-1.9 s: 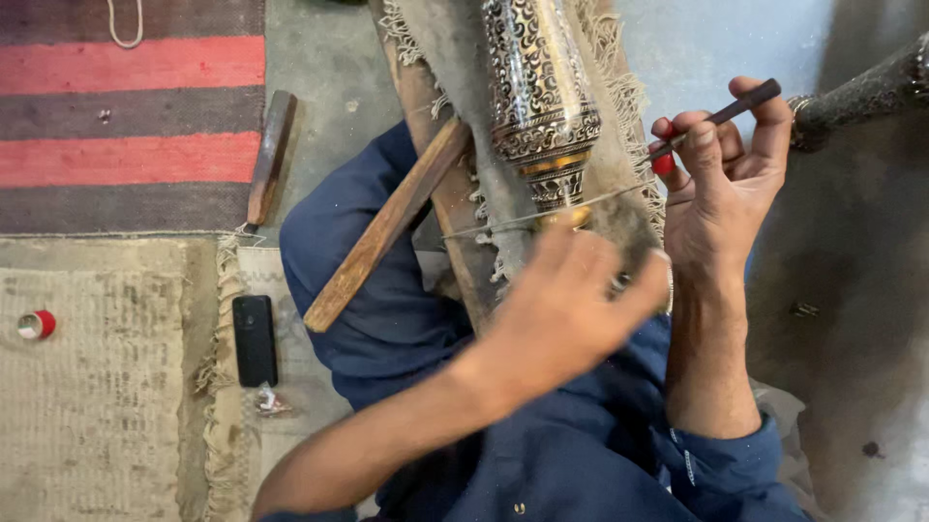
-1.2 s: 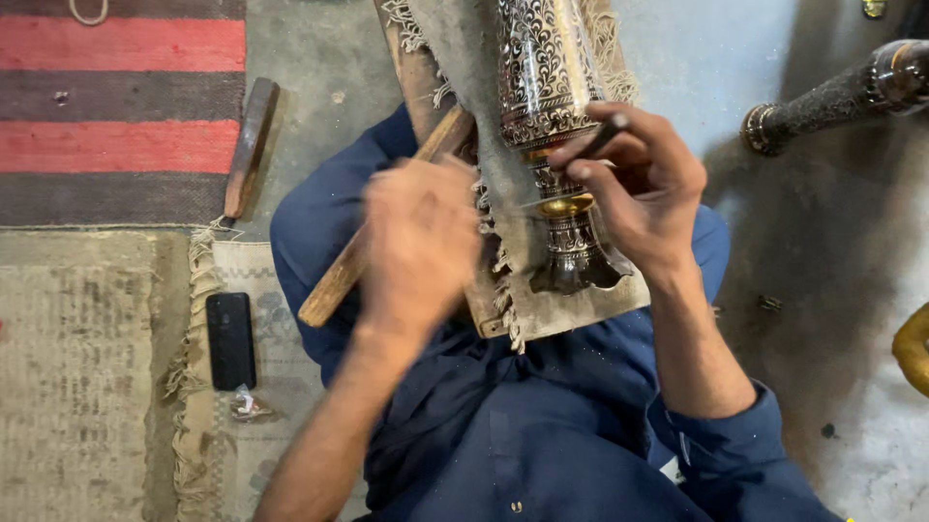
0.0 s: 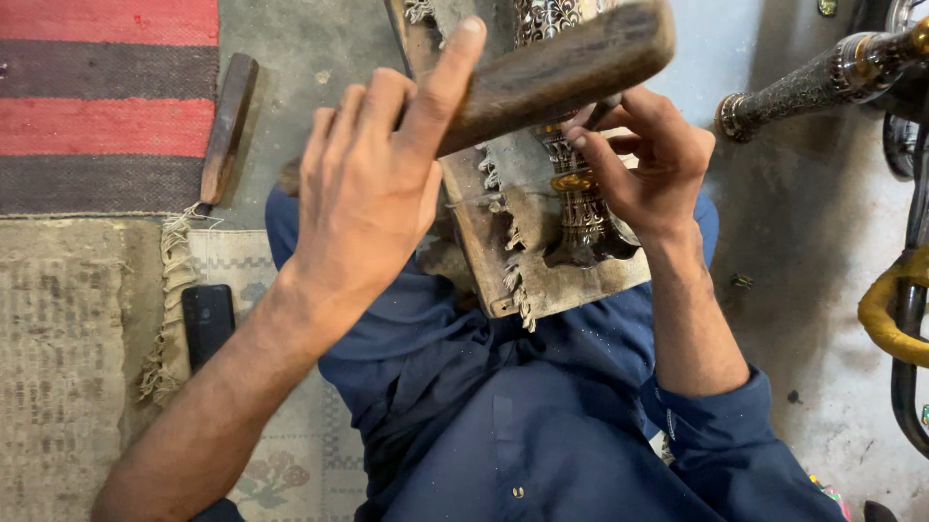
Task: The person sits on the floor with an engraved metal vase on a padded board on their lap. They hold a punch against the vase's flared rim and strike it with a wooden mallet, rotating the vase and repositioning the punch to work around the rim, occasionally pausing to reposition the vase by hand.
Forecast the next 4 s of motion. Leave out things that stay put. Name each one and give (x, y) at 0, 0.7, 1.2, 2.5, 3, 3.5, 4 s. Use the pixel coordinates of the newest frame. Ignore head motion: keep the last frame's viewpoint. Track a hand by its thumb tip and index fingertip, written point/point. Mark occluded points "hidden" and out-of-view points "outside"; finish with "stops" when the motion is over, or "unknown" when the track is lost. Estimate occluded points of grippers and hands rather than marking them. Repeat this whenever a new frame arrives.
long wooden mallet stick: (472, 107) (436, 109) (472, 77) (487, 62) (406, 53) (490, 19) (394, 8)
dark metal punch: (597, 115) (590, 125) (594, 117) (592, 132) (588, 137) (581, 138) (575, 142)
left hand: (412, 137)/(470, 46) (406, 109)/(483, 33) (415, 136)/(450, 30) (402, 93)/outside (393, 58)/outside (373, 53)/outside (404, 38)/outside
right hand: (578, 128)/(604, 85) (575, 130)/(589, 96) (577, 129)/(602, 86) (568, 143)/(604, 107) (571, 144)/(599, 103) (566, 150)/(586, 111) (559, 150)/(588, 113)

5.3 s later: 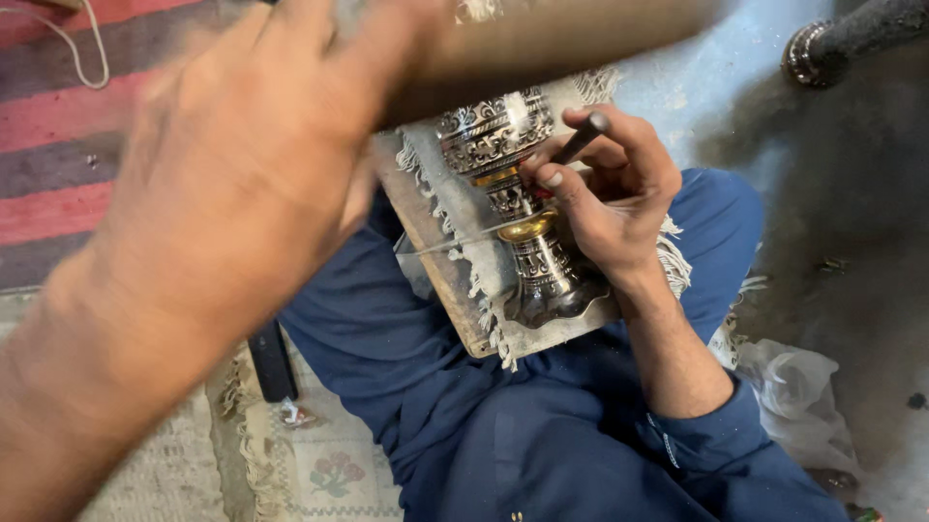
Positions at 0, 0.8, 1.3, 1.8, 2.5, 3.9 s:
long wooden mallet stick: (436, 65) (325, 79) (286, 68) (413, 38) (316, 187) (407, 202)
dark metal punch: (570, 148) (540, 160) (529, 155) (527, 159) (638, 114) (569, 129)
left hand: (346, 137)/(400, 24) (332, 87)/outside (281, 83)/outside (347, 105)/outside (316, 246)/(299, 140) (422, 240)/(390, 184)
right hand: (550, 166)/(577, 123) (528, 178)/(539, 136) (515, 182)/(536, 125) (512, 184)/(532, 136) (631, 117)/(659, 87) (572, 140)/(564, 88)

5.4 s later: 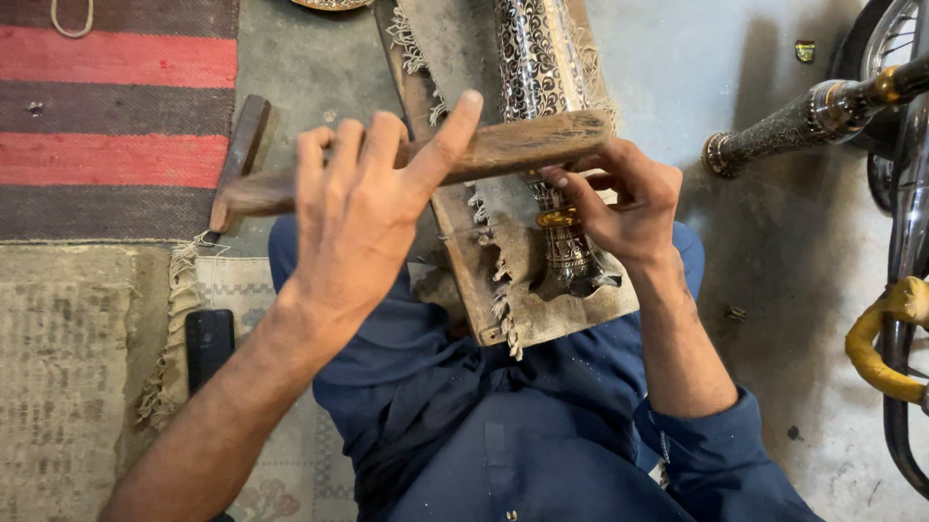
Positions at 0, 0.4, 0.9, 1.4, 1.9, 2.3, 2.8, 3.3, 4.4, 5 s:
long wooden mallet stick: (418, 162) (413, 154) (417, 141) (442, 137) (467, 118) (475, 102) (405, 104) (372, 93) (454, 108) (498, 40)
dark metal punch: (570, 168) (569, 166) (570, 167) (576, 166) (566, 174) (563, 174) (557, 182) (556, 177) (571, 175) (561, 175)
left hand: (410, 167)/(471, 86) (405, 149)/(464, 80) (395, 146)/(474, 70) (394, 196)/(431, 79) (392, 154)/(477, 39) (389, 140)/(471, 30) (383, 107)/(475, 23) (348, 100)/(452, 18) (384, 169)/(462, 50) (450, 90)/outside
right hand: (557, 173)/(571, 142) (560, 171)/(565, 140) (558, 175)/(575, 145) (562, 177)/(580, 142) (549, 186)/(580, 149) (545, 184)/(571, 146) (545, 184)/(553, 166) (545, 186)/(563, 153) (556, 182)/(582, 146) (544, 185)/(574, 152)

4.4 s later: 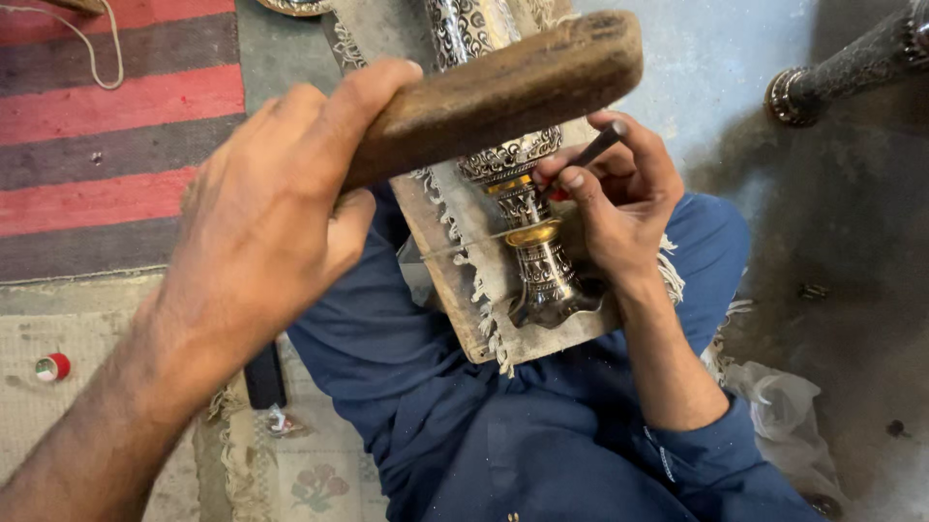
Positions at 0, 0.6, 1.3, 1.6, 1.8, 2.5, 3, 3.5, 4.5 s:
engraved black and gold metal vase: (507, 155) (507, 155) (507, 155) (507, 155) (507, 155) (507, 155) (507, 155) (507, 155) (493, 105)
long wooden mallet stick: (414, 125) (433, 53) (345, 72) (448, 49) (448, 55) (353, 72) (457, 33) (309, 62) (357, 222)
dark metal punch: (586, 157) (575, 157) (564, 162) (558, 164) (558, 162) (546, 165) (551, 168) (575, 151) (683, 145)
left hand: (356, 195)/(400, 68) (394, 114)/outside (365, 74)/(455, 1) (369, 104)/outside (368, 99)/outside (337, 74)/(431, 12) (371, 89)/outside (303, 88)/(387, 13) (604, 286)/(607, 272)
right hand: (569, 166)/(596, 123) (557, 170)/(587, 131) (549, 177)/(575, 127) (548, 185)/(574, 138) (547, 186)/(572, 139) (534, 187)/(567, 125) (534, 184)/(564, 137) (566, 158)/(591, 120) (685, 144)/(716, 111)

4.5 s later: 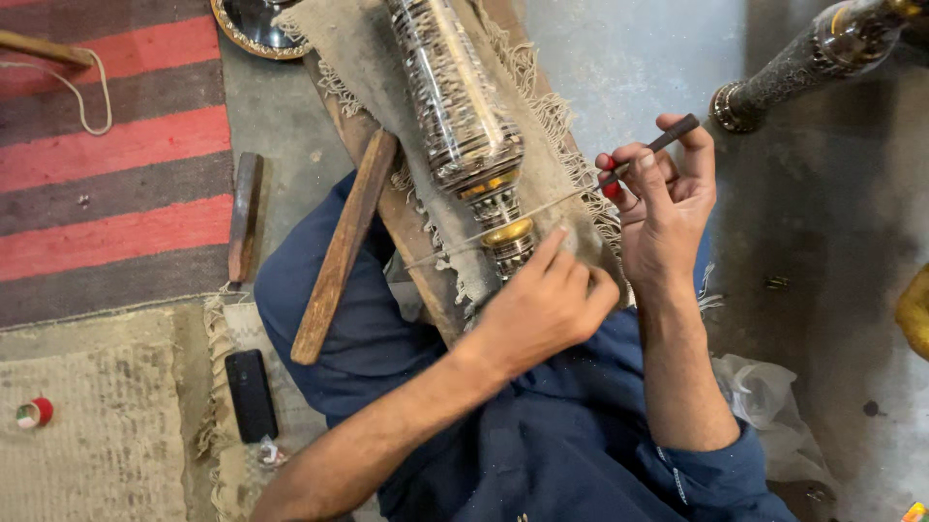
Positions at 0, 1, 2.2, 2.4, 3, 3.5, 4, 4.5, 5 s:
engraved black and gold metal vase: (466, 128) (477, 164) stops
long wooden mallet stick: (344, 246) (365, 219) (380, 186) (375, 182) (356, 174) (346, 169) (383, 166) (341, 156) (418, 122)
dark metal punch: (643, 154) (536, 162) (541, 165) (539, 162) (537, 165) (539, 169) (558, 164) (541, 178) (538, 175)
left hand: (586, 291)/(587, 277) (399, 279)/(364, 216) (352, 183)/(385, 115) (347, 178)/(375, 120) (328, 170)/(362, 104) (325, 174)/(370, 114) (351, 230)/(353, 119) (323, 156)/(387, 76) (346, 186)/(377, 62)
right hand: (644, 152)/(668, 122) (531, 182)/(536, 139) (533, 172)/(535, 145) (536, 174)/(535, 132) (533, 176)/(530, 137) (532, 178)/(541, 131) (546, 177)/(565, 135) (530, 188)/(550, 149) (522, 190)/(542, 146)

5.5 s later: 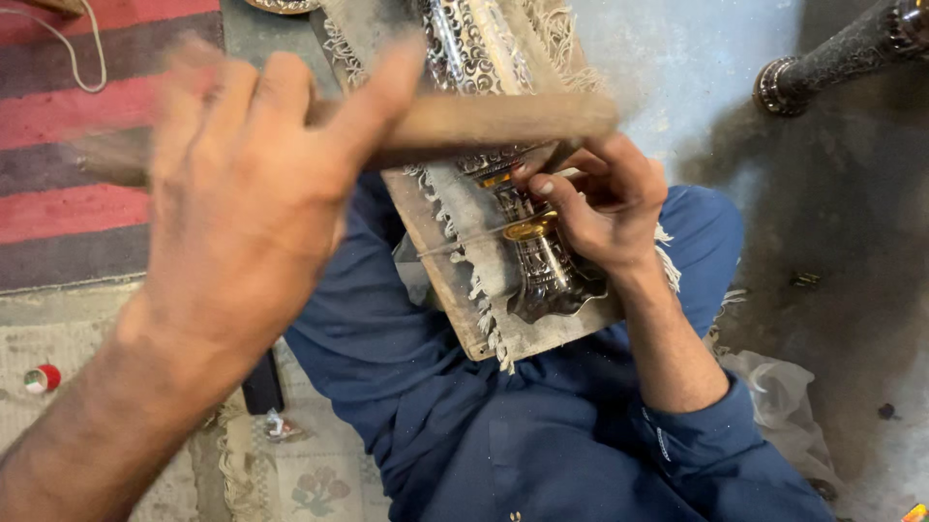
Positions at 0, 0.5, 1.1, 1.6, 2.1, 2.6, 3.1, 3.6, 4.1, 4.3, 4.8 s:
engraved black and gold metal vase: (499, 157) (499, 157) (499, 157) (499, 157) (486, 96) (477, 158) stops
long wooden mallet stick: (348, 133) (346, 117) (345, 115) (366, 224) (365, 242) (378, 233) (397, 211) (403, 188) (416, 166) (418, 165) (387, 170)
dark metal punch: (556, 160) (555, 156) (549, 153) (647, 121) (642, 135) (554, 154) (557, 145) (568, 153) (569, 134) stops
left hand: (318, 147)/(403, 50) (319, 116)/(401, 36) (335, 102)/(421, 24) (372, 261)/(360, 186) (614, 288)/(627, 270) (410, 246)/(364, 190) (402, 269)/(363, 200) (370, 200)/(398, 141) (381, 211)/(353, 134) (384, 206)/(356, 132) (348, 175)/(385, 112)
right hand: (545, 178)/(573, 123) (542, 173)/(558, 122) (536, 171)/(552, 131) (641, 126)/(675, 85) (635, 138)/(661, 92) (552, 169)/(551, 118) (552, 159)/(556, 115) (562, 151)/(564, 111) (564, 147)/(566, 100) stops

